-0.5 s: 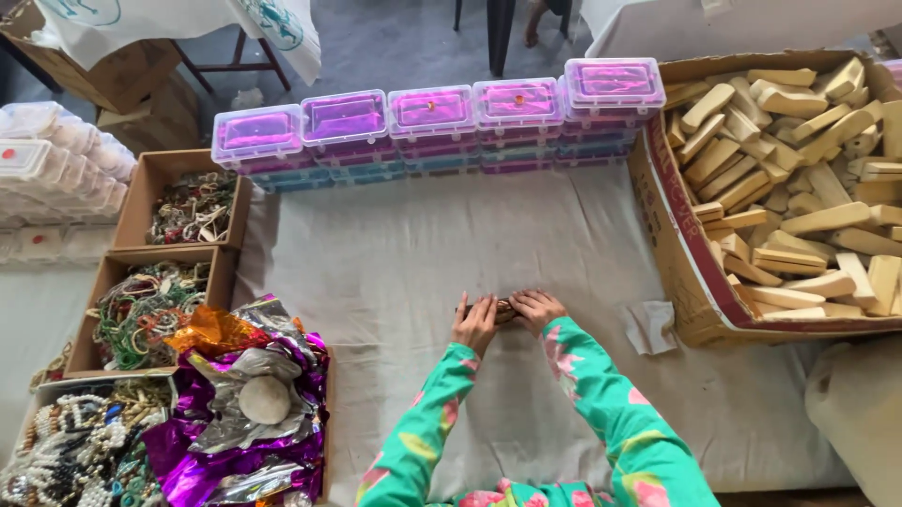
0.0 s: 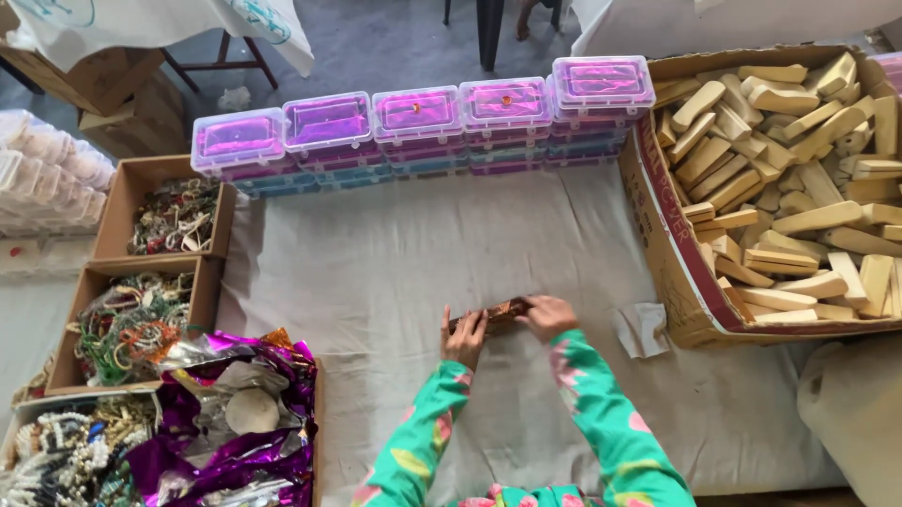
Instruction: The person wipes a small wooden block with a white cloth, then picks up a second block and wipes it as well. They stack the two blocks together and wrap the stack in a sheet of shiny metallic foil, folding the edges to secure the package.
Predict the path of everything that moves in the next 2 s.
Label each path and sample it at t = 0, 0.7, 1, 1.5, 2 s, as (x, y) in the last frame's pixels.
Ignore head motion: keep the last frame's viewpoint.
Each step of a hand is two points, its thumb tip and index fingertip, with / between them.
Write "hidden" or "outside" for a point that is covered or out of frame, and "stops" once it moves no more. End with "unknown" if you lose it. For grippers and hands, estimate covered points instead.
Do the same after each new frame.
brown foil-wrapped package: (490, 315) (476, 296) (403, 276) (386, 282) (377, 286)
left hand: (484, 331)/(487, 312) (467, 319)/(456, 298) (402, 294)/(390, 287) (378, 291)/(372, 291) (363, 292)/(360, 299)
right hand: (520, 317)/(529, 310) (557, 346)/(557, 329) (556, 356)/(554, 342) stops

